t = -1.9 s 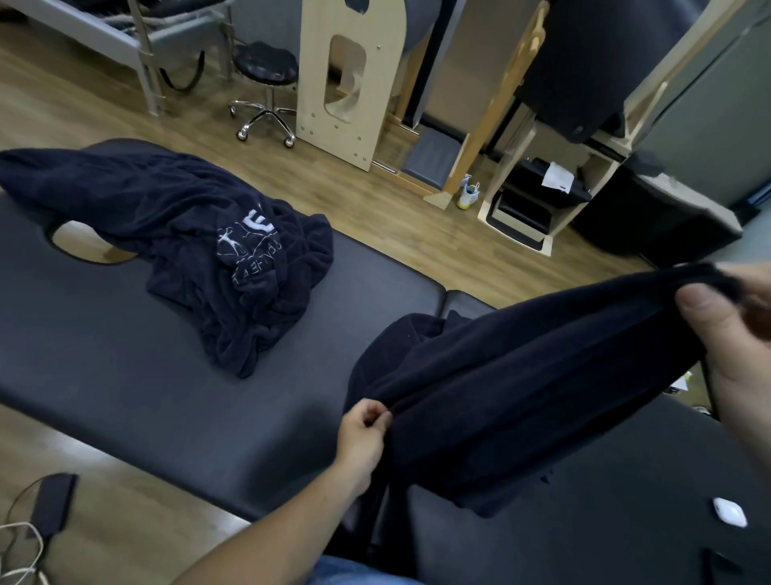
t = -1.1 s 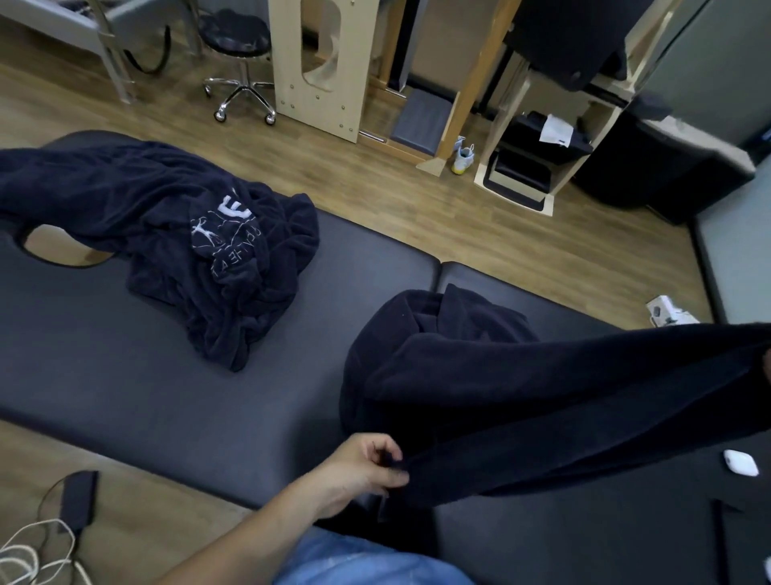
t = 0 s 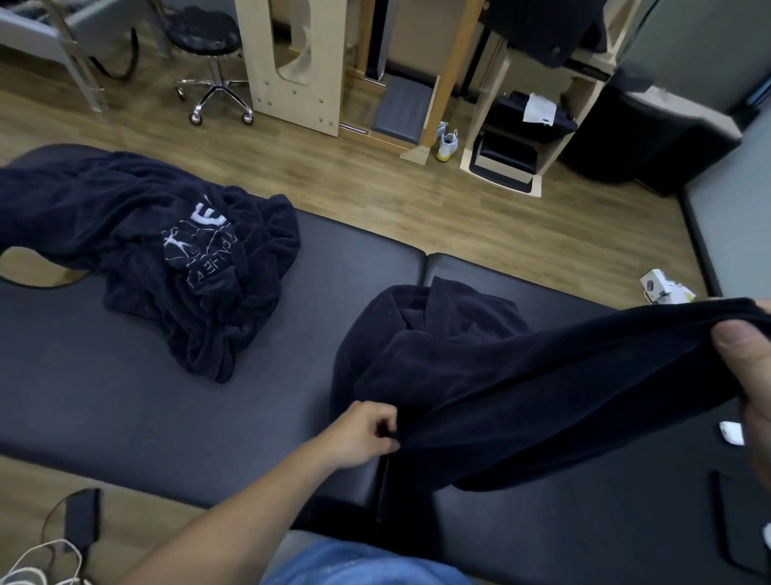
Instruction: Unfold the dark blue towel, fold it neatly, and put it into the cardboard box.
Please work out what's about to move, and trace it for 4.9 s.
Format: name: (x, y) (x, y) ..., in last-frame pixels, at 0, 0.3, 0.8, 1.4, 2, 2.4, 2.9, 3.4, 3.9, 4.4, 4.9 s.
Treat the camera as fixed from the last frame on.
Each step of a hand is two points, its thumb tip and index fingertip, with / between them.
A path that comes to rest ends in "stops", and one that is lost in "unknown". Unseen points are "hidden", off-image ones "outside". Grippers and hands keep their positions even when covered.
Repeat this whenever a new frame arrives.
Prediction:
dark blue towel: hidden hidden hidden (455, 407) (455, 393) (471, 419) (489, 426) (494, 434) stops

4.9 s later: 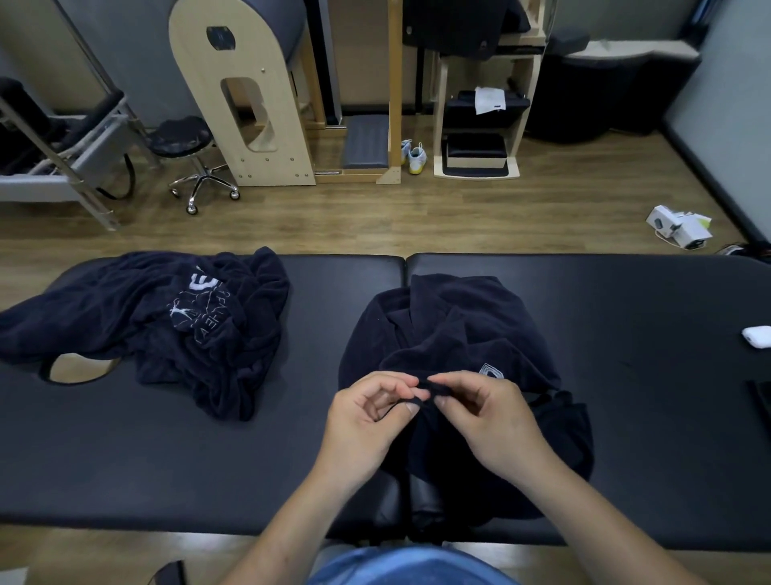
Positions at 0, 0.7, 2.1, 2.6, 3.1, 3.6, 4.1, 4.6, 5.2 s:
dark blue towel: (454, 388) (452, 388) (459, 388) (455, 392) (456, 400) (484, 408) (426, 396) (427, 393) (438, 379)
left hand: (411, 406)/(409, 401) (420, 397)/(385, 384) (448, 408)/(452, 402) (435, 403)/(436, 403) (424, 384)/(429, 386) (431, 348)/(440, 353) (280, 259)/(298, 237) (291, 266)/(303, 258) (366, 229)/(378, 225)
right hand: (436, 399)/(425, 380) (425, 419)/(426, 400) (444, 377)/(445, 381) (435, 393)/(437, 385) (432, 383)/(428, 386) (448, 377)/(452, 374) (513, 453)/(506, 455) (512, 437)/(513, 410) (515, 423)/(502, 396)

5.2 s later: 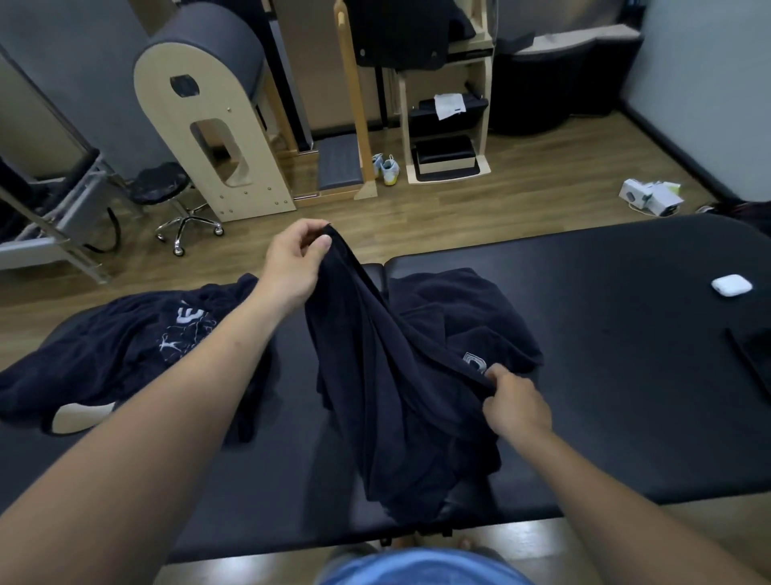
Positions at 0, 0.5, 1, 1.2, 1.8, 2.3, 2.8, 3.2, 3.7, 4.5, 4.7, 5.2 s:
dark blue towel: (416, 368) (409, 373) (408, 364) (394, 355) outside outside outside outside outside (420, 355) (416, 415) (415, 507)
left hand: (324, 237)/(334, 231) (298, 247)/(311, 248) (298, 254)/(310, 255) (266, 227)/(279, 228) outside unknown
right hand: (499, 401)/(484, 377) (411, 495)/(351, 474) (413, 486)/(393, 475) (487, 410)/(476, 411) outside unknown

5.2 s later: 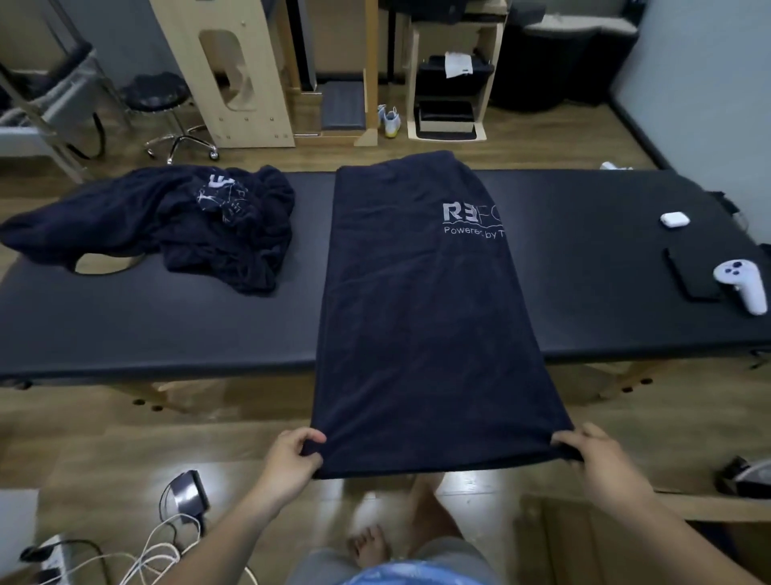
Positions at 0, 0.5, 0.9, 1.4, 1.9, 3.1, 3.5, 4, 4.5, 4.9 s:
dark blue towel: (424, 316) (421, 263) (428, 243) (424, 211) (408, 194) (427, 199) (421, 192) (411, 204) (407, 215) (407, 210)
left hand: (315, 470)/(328, 448) (364, 323)/(365, 295) (420, 247)/(411, 230) (416, 191)/(406, 179) (412, 201)/(402, 189) (415, 194)/(408, 185) (375, 157)/(356, 168) (353, 137)/(349, 130) (345, 136)/(342, 131) (344, 156)/(342, 152)
right hand: (576, 468)/(548, 451) (499, 349)/(498, 321) (485, 229)/(485, 224) (470, 179)/(472, 182) (409, 150)/(409, 159) (501, 115)/(506, 112) (451, 108)/(446, 125) (493, 110)/(502, 119) (477, 132)/(476, 129) (464, 170)/(471, 180)

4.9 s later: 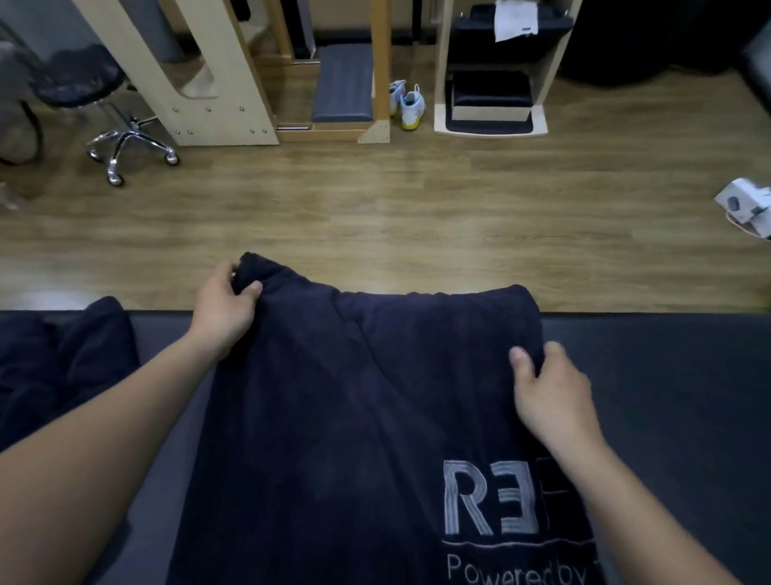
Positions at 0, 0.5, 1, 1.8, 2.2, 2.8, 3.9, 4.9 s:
dark blue towel: (379, 446) (404, 462) (422, 461) outside outside outside outside outside
left hand: (258, 282)/(255, 271) (307, 295)/(293, 258) (385, 318)/(366, 306) (203, 517)/(170, 473) outside outside outside outside
right hand: (522, 345)/(538, 363) (538, 322)/(553, 304) (456, 320)/(469, 304) (578, 515)/(593, 456) outside outside outside outside

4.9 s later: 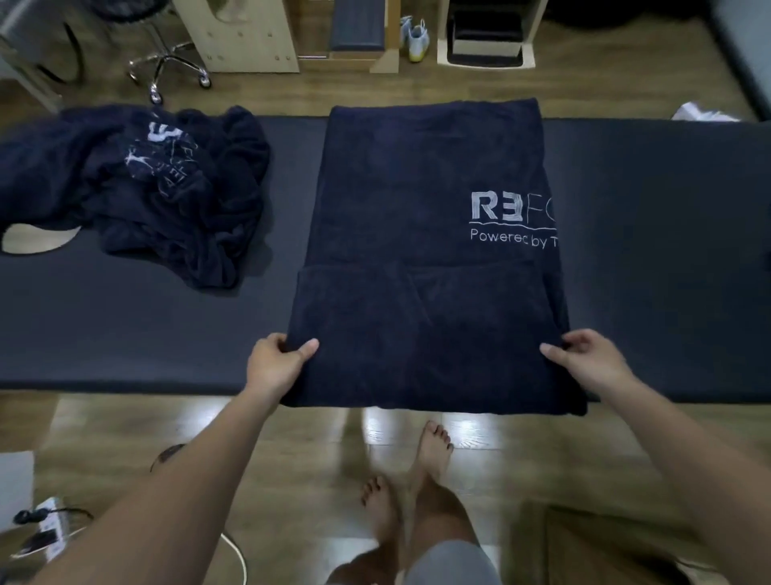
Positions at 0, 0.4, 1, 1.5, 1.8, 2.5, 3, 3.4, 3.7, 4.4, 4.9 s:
dark blue towel: (434, 259) (431, 261) (435, 267) (440, 268) (442, 268) (434, 304) (437, 303) (436, 318) (439, 302) (436, 313) (433, 287)
left hand: (315, 340)/(301, 347) (317, 332)/(314, 328) (305, 322)/(306, 348) (349, 446)/(344, 370) (304, 390)/(317, 367) (327, 377)/(322, 369) (315, 377)/(321, 369) (315, 408)/(315, 393) (298, 346)/(304, 340) (388, 379)/(380, 342) (413, 316)/(404, 277)
right hand: (535, 347)/(562, 343) (549, 344)/(549, 356) (574, 357)/(573, 380) (513, 453)/(504, 378) (570, 420)/(545, 372) (559, 367)/(548, 355) (565, 368)/(566, 361) (569, 395)/(564, 396) (584, 357)/(575, 353) (475, 368)/(483, 332) (454, 328)/(459, 288)

